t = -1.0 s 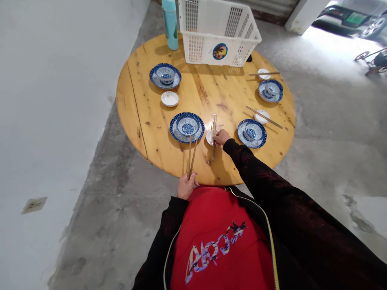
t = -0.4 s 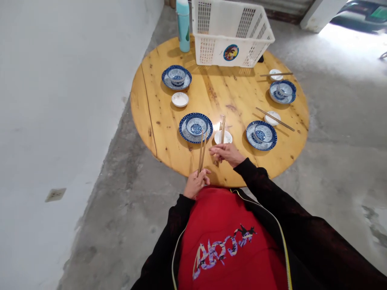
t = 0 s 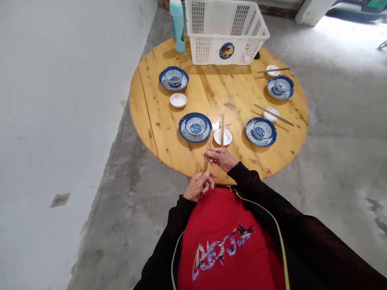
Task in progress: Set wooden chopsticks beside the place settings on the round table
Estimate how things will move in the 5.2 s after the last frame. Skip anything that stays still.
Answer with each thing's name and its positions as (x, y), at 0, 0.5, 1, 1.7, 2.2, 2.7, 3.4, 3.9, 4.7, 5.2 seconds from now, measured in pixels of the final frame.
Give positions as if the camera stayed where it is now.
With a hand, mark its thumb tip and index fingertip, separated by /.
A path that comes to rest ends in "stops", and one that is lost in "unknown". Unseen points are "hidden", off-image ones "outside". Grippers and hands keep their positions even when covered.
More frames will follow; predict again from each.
pair of wooden chopsticks: (207, 155) (202, 157) (197, 154) (177, 153) (158, 156) (153, 133) (163, 109) (159, 99) (165, 93) (169, 94)
left hand: (210, 171)/(217, 177) (204, 173)/(212, 180) (183, 172)/(195, 175) (142, 181)/(158, 176) (153, 181)/(161, 183) (140, 152)/(145, 160) (141, 124)/(143, 134) (137, 109)/(139, 115) (149, 98)/(147, 105) (154, 100)/(153, 104)
right hand: (207, 153)/(205, 156) (201, 154)/(198, 156) (200, 142)/(201, 144) (179, 143)/(181, 144) (154, 151)/(157, 154) (153, 124)/(155, 129) (161, 100)/(164, 107) (149, 92)/(150, 100) (172, 93)/(170, 93) (172, 99)/(171, 96)

